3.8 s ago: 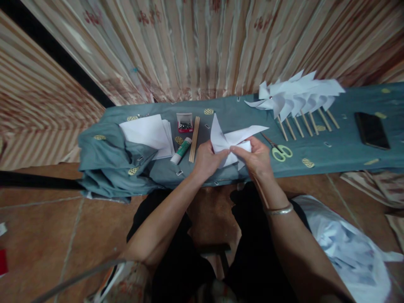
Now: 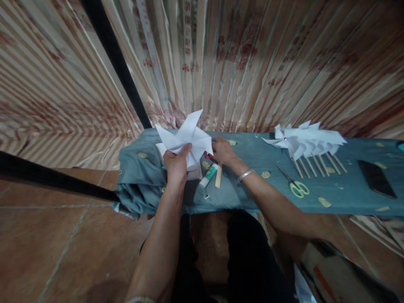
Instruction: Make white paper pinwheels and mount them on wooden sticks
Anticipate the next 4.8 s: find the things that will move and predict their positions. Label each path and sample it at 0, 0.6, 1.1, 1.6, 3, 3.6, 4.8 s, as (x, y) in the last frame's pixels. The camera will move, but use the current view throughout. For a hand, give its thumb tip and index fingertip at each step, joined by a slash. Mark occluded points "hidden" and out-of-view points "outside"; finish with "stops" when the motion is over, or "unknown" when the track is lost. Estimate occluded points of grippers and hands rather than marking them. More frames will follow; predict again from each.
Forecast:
white paper pinwheel: (186, 141) (191, 141) (195, 141) (192, 141) (229, 141) (231, 145) (264, 160)
left hand: (193, 142)/(188, 141) (198, 143)/(193, 139) (202, 142)/(196, 140) (199, 141)/(194, 139) (234, 145)/(225, 142) (235, 149)/(230, 147) (264, 166)/(261, 165)

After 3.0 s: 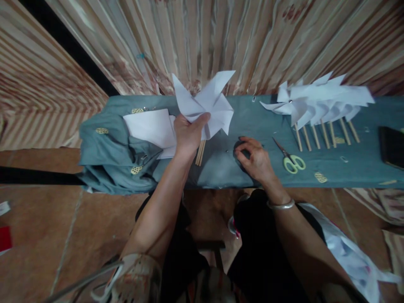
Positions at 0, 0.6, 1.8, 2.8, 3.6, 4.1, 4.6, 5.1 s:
white paper pinwheel: (206, 108) (208, 113) (250, 133) (249, 132) (251, 130) (249, 129) (243, 126) (244, 126)
small metal thumbtack: hidden hidden (253, 140) (261, 137) (264, 137) (270, 137) hidden hidden
left hand: (212, 114)/(202, 110) (213, 118)/(207, 116) (251, 139)/(247, 138) (250, 138)/(247, 135) (253, 137)/(249, 133) (255, 133)/(246, 129) (247, 132)/(241, 129) (251, 130)/(243, 130)
right hand: (238, 151)/(234, 151) (227, 153)/(223, 153) (255, 143)/(256, 140) (263, 139)/(262, 137) (266, 140)/(266, 136) (271, 140)/(271, 138) (253, 162)/(245, 162) (253, 159)/(247, 159)

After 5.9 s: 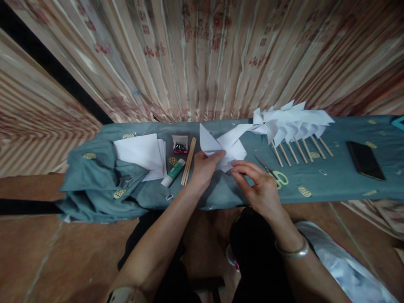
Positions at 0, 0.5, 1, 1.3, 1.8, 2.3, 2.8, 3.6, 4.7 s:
white paper pinwheel: (225, 147) (229, 151) (231, 151) (231, 151) (231, 151) (231, 151) (231, 151) (236, 156) (235, 156)
left hand: (228, 153)/(222, 152) (232, 156)/(226, 154) (234, 159)/(228, 156) (233, 158)/(228, 156) (232, 157)/(227, 155) (233, 157)/(228, 156) (232, 157)/(227, 155) (237, 162)/(235, 162) (237, 163)/(235, 163)
right hand: (235, 174)/(230, 173) (237, 166)/(234, 166) (236, 165)/(234, 166) (237, 165)/(233, 166) (236, 166)/(233, 165) (236, 165)/(233, 166) (236, 166)/(232, 165) (241, 165)/(240, 164) unknown

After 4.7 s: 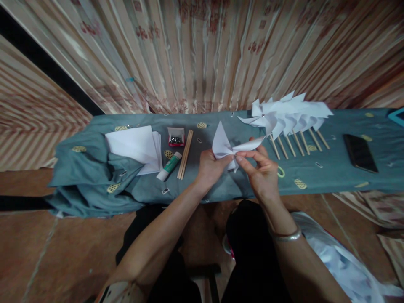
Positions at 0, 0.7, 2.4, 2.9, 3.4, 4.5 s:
white paper pinwheel: (232, 149) (232, 151) (229, 152) (230, 153) (226, 153) (225, 156)

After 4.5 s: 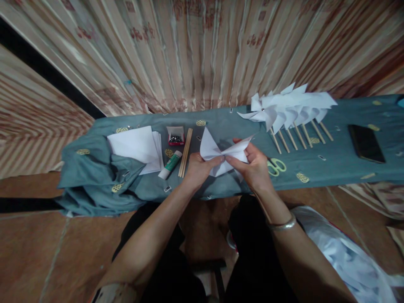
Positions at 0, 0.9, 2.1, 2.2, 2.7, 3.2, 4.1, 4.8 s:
white paper pinwheel: (223, 152) (222, 154) (221, 154) (221, 154) (220, 154) (220, 154) (220, 156) (218, 158)
right hand: (225, 157)/(232, 142) (224, 156)/(228, 146) (221, 157)/(223, 150) (221, 157)/(222, 151) (219, 158)/(222, 152) (222, 156)/(228, 146) (221, 155)/(226, 148) (218, 157)/(223, 151)

